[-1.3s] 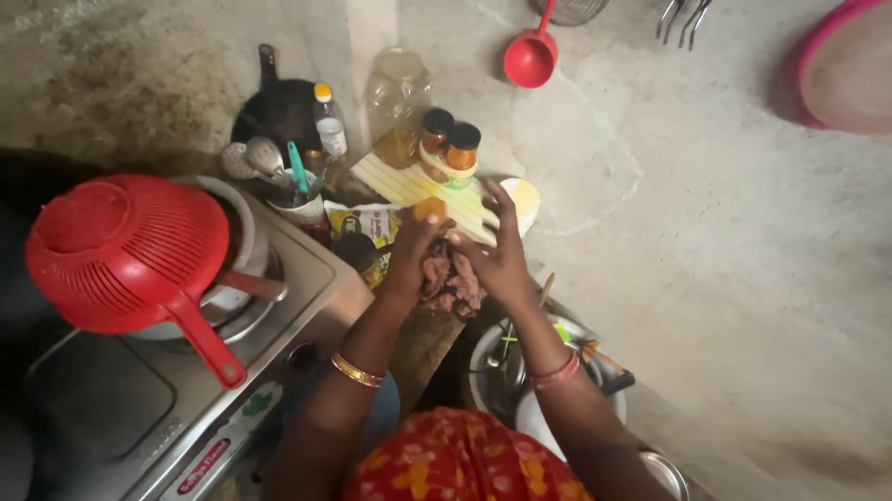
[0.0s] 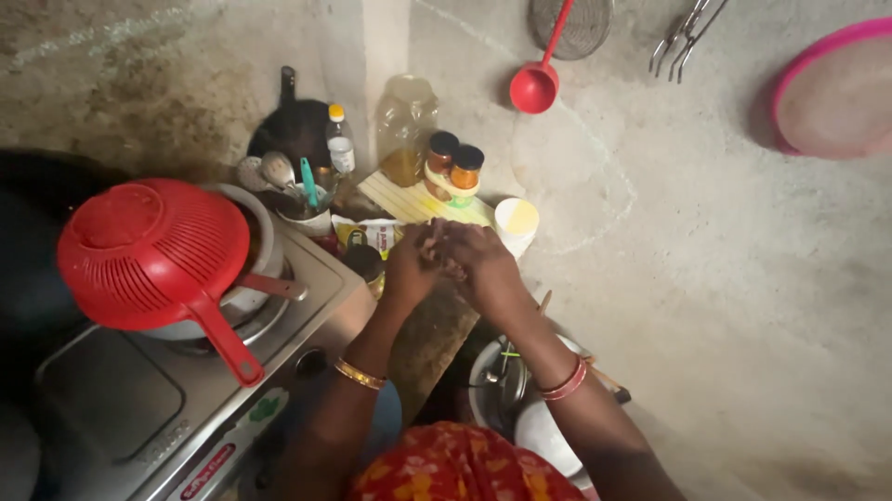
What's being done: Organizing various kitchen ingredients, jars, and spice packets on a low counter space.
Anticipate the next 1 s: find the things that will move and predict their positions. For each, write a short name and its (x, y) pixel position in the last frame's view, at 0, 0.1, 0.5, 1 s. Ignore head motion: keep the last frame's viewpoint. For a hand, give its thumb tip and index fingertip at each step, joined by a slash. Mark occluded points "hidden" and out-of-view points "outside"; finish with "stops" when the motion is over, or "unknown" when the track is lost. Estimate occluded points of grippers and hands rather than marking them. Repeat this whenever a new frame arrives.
left hand: (453, 261)/(435, 235) (452, 268)/(440, 245) (457, 278)/(444, 239) (418, 242)/(423, 228)
right hand: (456, 258)/(442, 233) (455, 254)/(441, 230) (463, 274)/(447, 255) (476, 269)/(469, 259)

